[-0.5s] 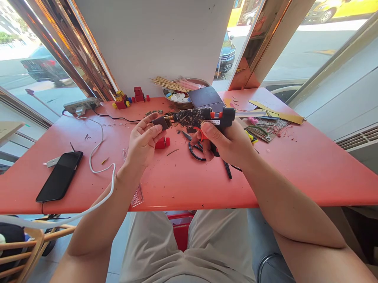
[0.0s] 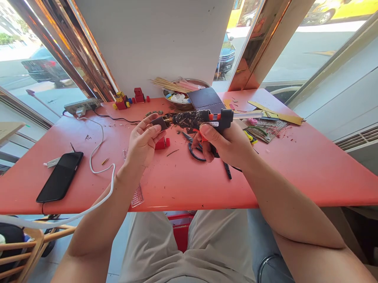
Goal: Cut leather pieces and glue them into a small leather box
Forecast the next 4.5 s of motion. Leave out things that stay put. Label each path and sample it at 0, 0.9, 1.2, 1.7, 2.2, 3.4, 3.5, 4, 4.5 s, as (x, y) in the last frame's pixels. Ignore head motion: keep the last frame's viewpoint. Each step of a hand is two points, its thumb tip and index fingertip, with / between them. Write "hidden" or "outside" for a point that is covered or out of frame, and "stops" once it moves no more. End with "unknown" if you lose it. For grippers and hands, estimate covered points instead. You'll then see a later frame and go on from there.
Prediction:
black hot glue gun: (206, 122) (206, 123) (205, 123) (204, 124) (195, 139) (202, 124) (202, 124) (201, 128) (192, 138)
left hand: (160, 125)/(155, 115) (158, 125)/(153, 115) (157, 124)/(152, 116) (155, 123)/(149, 113) (151, 117)/(150, 119) (154, 119)/(152, 119) stops
right hand: (193, 121)/(197, 147) (189, 126)/(199, 147) (188, 127)/(202, 147) (186, 129)/(201, 150) (181, 150)/(198, 156) (194, 127)/(196, 151) (194, 128)/(195, 150) (184, 133)/(198, 148) (181, 145)/(197, 146)

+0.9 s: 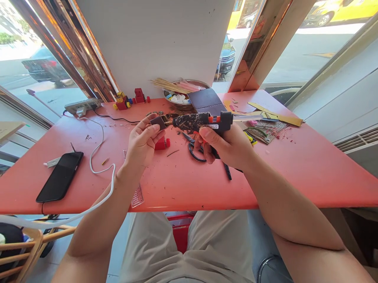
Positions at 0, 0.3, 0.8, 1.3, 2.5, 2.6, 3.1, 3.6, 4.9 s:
small dark brown leather box: (159, 123) (159, 122) (157, 121) (154, 120) (156, 121) (156, 121) (156, 121) (156, 120) (168, 133)
black hot glue gun: (206, 123) (205, 124) (204, 125) (195, 140) (202, 124) (202, 125) (201, 128) (192, 139) (219, 120)
left hand: (158, 126)/(153, 116) (157, 125)/(152, 116) (155, 123)/(149, 113) (151, 118)/(150, 120) (154, 119)/(153, 120) (154, 119)/(152, 119) (153, 120)/(152, 115) (154, 120)/(151, 119) (167, 135)/(167, 116)
right hand: (189, 127)/(199, 148) (188, 128)/(202, 147) (187, 130)/(201, 150) (181, 151)/(198, 157) (194, 128)/(196, 152) (194, 128)/(196, 151) (185, 134)/(198, 148) (181, 146)/(197, 147) (216, 120)/(212, 140)

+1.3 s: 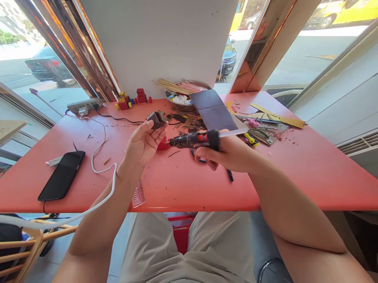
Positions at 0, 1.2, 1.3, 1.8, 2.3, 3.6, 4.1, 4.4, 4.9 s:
small dark brown leather box: (157, 120) (158, 121) (159, 122) (158, 121) (159, 120) (170, 133) stops
black hot glue gun: (198, 141) (207, 125) (207, 125) (205, 129) (195, 140) (223, 121) stops
left hand: (154, 118)/(153, 120) (157, 119)/(155, 120) (156, 120)/(155, 119) (155, 120)/(155, 116) (156, 120)/(154, 119) (170, 135)/(170, 116) (171, 136)/(169, 121) stops
right hand: (184, 152)/(201, 157) (199, 129)/(198, 152) (198, 129)/(198, 151) (188, 134)/(201, 149) (183, 146)/(200, 147) (221, 121)/(215, 141) (220, 122)/(219, 140) (215, 123)/(221, 140) (211, 125)/(225, 141)

